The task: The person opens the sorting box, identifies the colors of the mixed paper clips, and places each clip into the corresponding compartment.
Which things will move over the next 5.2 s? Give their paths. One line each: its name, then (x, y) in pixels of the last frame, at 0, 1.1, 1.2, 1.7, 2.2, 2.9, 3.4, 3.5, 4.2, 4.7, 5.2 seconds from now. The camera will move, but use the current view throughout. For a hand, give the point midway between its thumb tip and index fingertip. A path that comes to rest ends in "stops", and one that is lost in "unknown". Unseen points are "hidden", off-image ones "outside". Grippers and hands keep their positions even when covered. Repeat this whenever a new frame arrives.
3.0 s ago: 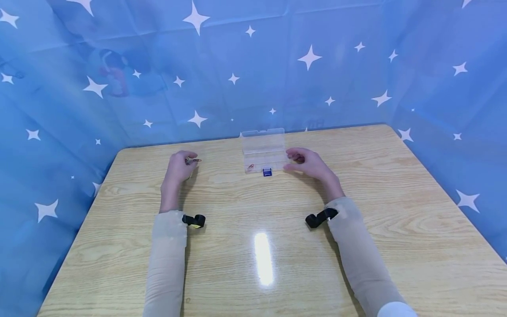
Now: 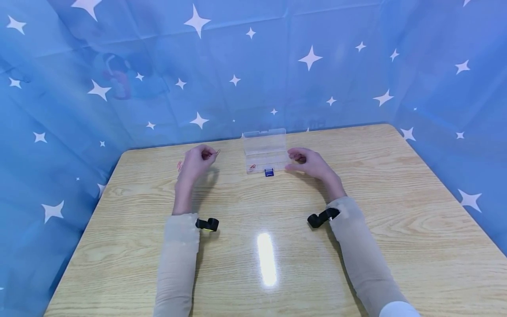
red paper clip: (218, 151) (236, 151) (238, 152) (247, 156) (253, 162) (255, 166) (253, 168) (253, 168) hidden hidden hidden
left hand: (221, 155) (240, 153) (241, 154) (251, 158) (257, 164) (257, 164) (252, 163) (249, 162) (227, 156) (217, 157) (207, 162)

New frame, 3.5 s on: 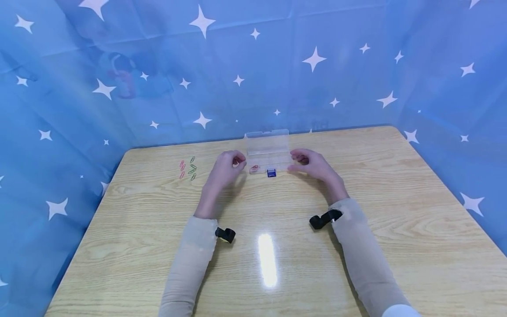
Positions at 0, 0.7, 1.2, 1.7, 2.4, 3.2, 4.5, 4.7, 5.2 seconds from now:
green paper clip: (193, 177) (193, 177) (193, 177) (193, 177) (193, 177) (196, 176) (223, 164) (224, 162) (229, 159)
left hand: (251, 162) (230, 156) (220, 157) (210, 162) (199, 172) (200, 175) (226, 165) (227, 163) (232, 160)

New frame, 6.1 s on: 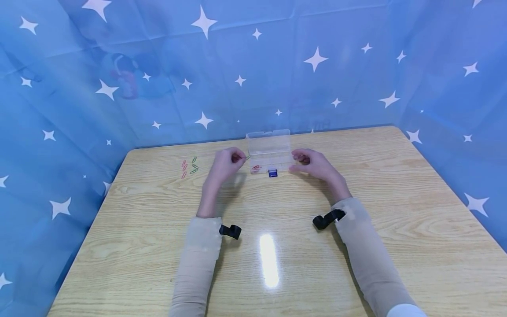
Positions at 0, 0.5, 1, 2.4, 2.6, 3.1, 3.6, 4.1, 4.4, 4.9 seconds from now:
green paper clip: (248, 158) (255, 158) (263, 158) (264, 170) stops
left hand: (250, 159) (257, 160) (266, 159) (258, 157) (253, 157) (243, 157) (223, 157) (210, 157) (205, 160) (199, 166)

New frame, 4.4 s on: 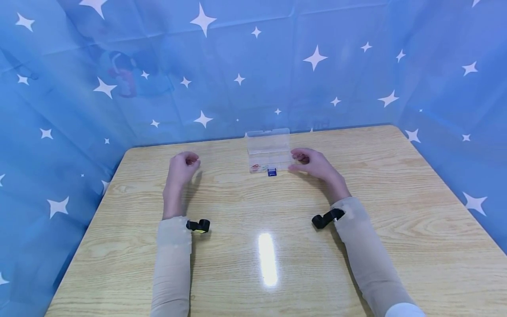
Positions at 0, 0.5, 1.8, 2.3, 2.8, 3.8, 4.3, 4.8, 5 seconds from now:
green paper clip: hidden hidden (198, 167) (208, 160) (220, 158) (247, 157) (257, 157) (264, 158) (265, 160)
left hand: (204, 159) (198, 165) (203, 166) (213, 161) (223, 160) (250, 159) (259, 159) (267, 159) (269, 160)

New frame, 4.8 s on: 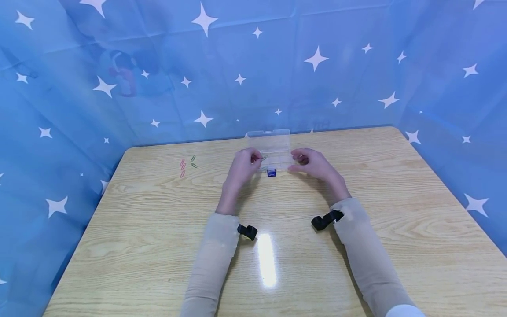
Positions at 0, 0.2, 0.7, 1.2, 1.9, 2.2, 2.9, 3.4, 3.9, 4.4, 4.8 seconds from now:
left hand: (267, 160) (269, 161) (271, 161) (266, 158) (247, 158) (237, 159) (213, 159) (201, 161) (198, 163) (198, 167) (198, 170)

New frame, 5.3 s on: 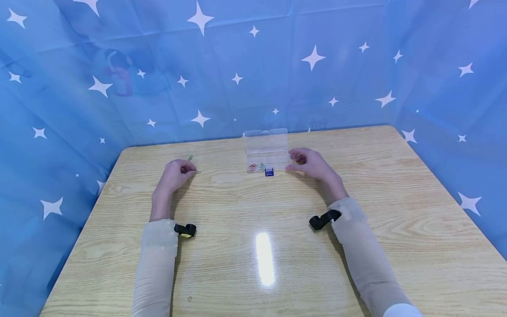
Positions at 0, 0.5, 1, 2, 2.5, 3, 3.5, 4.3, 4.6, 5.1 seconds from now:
green paper clip: (197, 172) (195, 171) (203, 165) (227, 158) (239, 154) (253, 155) (262, 159) (263, 165) stops
left hand: (200, 171) (200, 170) (207, 166) (232, 159) (245, 155) (257, 157) (266, 161) (267, 160) (262, 159) (250, 157)

